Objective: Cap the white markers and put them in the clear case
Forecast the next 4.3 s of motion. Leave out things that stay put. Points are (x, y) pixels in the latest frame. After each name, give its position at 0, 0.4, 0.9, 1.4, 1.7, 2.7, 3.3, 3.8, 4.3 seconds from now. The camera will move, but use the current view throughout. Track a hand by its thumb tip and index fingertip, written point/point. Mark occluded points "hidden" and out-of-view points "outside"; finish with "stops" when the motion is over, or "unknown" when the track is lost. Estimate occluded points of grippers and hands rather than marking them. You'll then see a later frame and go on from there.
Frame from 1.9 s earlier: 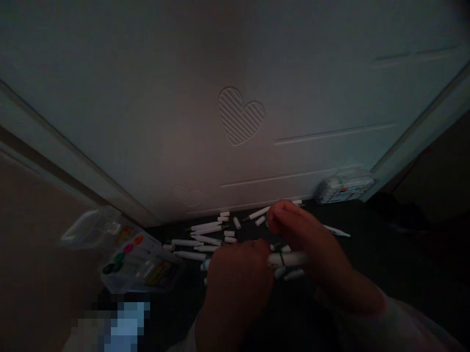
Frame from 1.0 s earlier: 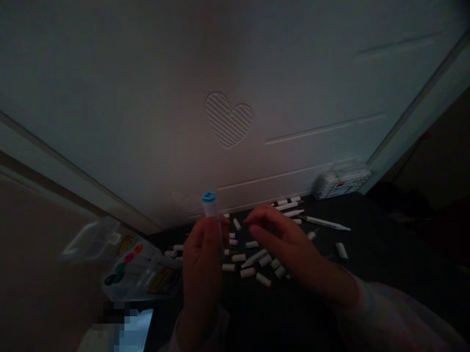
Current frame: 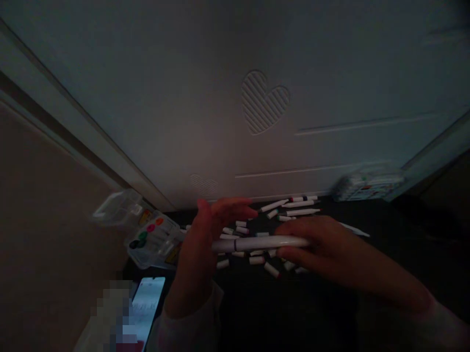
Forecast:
white marker with blue cap: (257, 243) (269, 247) (267, 246) (263, 242) (253, 240) (313, 197) (322, 211) (322, 214) (330, 225)
white marker with orange cap: (159, 222) (159, 222) (159, 222) (159, 222) (159, 222) (156, 220) (145, 222) hidden hidden
left hand: (200, 193)/(249, 205) (228, 193)/(254, 224) (235, 192)/(255, 229) (235, 195)/(251, 223) (228, 195)/(239, 216) (189, 248)/(152, 244) (180, 254)/(153, 252) unknown
right hand: (278, 252)/(278, 255) (284, 262)/(286, 264) (284, 260)/(289, 263) (277, 253)/(282, 261) (268, 250)/(264, 251) (312, 208)/(294, 199) (323, 192)/(317, 185) (323, 202)/(316, 177) (321, 239)/(304, 218)

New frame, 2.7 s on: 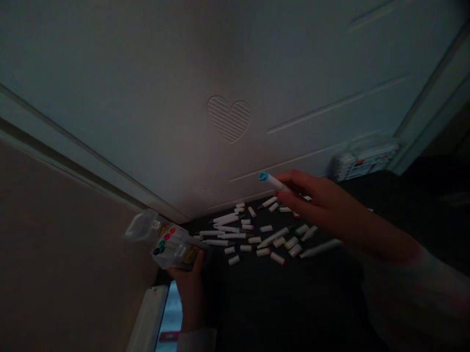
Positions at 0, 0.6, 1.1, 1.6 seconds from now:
white marker with blue cap: (281, 188) (288, 198) (287, 201) (284, 210)
white marker with orange cap: (172, 231) (163, 234) hidden hidden
right hand: (280, 198)/(268, 193) (285, 182)/(281, 177) (284, 191)/(279, 171) (278, 222)/(266, 207)

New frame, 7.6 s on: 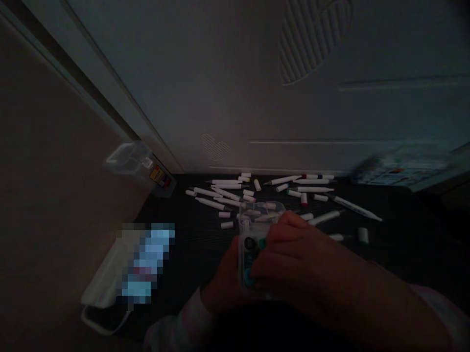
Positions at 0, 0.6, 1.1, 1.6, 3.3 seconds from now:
white marker with blue cap: (250, 277) (253, 279) (252, 283) (251, 284) (191, 253)
clear plastic marker case: hidden (256, 246) (256, 247) (253, 247) (212, 234)
right hand: (261, 279)/(255, 287) (266, 266)/(255, 263) (270, 274)/(256, 270) (263, 276)/(251, 275) (296, 225)/(285, 213)

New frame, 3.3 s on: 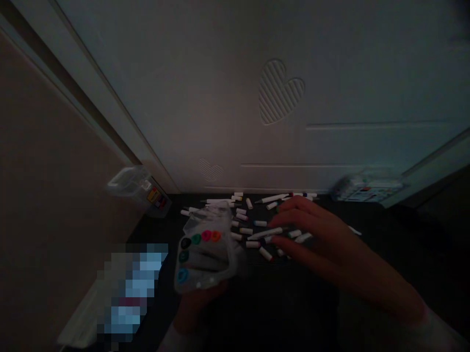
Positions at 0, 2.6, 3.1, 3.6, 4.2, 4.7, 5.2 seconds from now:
white marker with blue cap: (185, 275) (238, 274) (238, 271) (221, 264) (143, 240) (152, 235) (155, 238)
clear plastic marker case: (206, 254) (259, 263) (259, 263) (242, 253) (168, 233) (173, 229) (172, 230)
white marker with orange cap: (216, 236) (276, 247) (273, 249) (257, 239) (168, 206) (173, 204) (174, 206)
left hand: (222, 276)/(214, 259) (265, 304)/(247, 249) (264, 307)/(248, 248) (252, 289)/(238, 252) (185, 244)/(168, 230) (190, 238)/(170, 222) (189, 241)/(173, 226)
right hand: (278, 240)/(269, 230) (281, 251)/(277, 250) (282, 252)/(277, 254) (284, 242)/(279, 240) (288, 226)/(284, 225) (288, 224)/(283, 220) (287, 223)/(283, 217)

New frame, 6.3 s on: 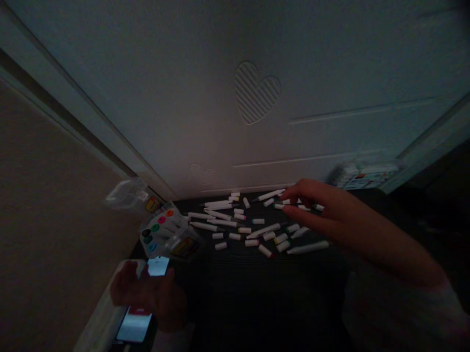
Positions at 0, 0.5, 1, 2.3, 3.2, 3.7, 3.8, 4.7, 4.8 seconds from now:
uncapped white marker: (269, 196) (269, 196) (270, 194) (260, 182) (312, 187) (313, 193) (309, 197) (292, 199) (292, 197)
left hand: (170, 264)/(125, 270) (237, 211)/(238, 203) (257, 197)/(257, 196) (252, 189)/(253, 184) (246, 177)/(243, 178) (252, 183)/(250, 190) (259, 190)/(259, 192) (274, 217)/(273, 210) (274, 215)/(271, 208)
right hand: (286, 209)/(281, 204) (293, 195)/(291, 194) (307, 183)/(302, 183) (296, 184)/(292, 180) (308, 174)/(304, 184) (304, 196)/(300, 192) (297, 208)/(294, 200) (290, 209)/(285, 194) (289, 206)/(285, 193)

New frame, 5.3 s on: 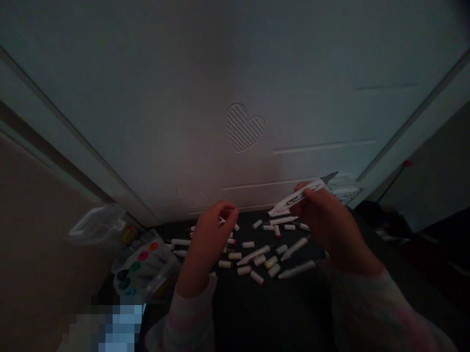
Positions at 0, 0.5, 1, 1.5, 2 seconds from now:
uncapped white marker: (299, 198) (309, 235) (301, 245) (306, 248) (304, 250)
left hand: (237, 212)/(236, 214) (254, 234)/(255, 232) (249, 244)/(251, 238) (253, 272)/(257, 260) (259, 289)/(268, 274)
right hand: (301, 190)/(298, 193) (309, 228)/(314, 234) (304, 239)/(306, 246) (311, 239)/(313, 249) (308, 241)/(311, 251)

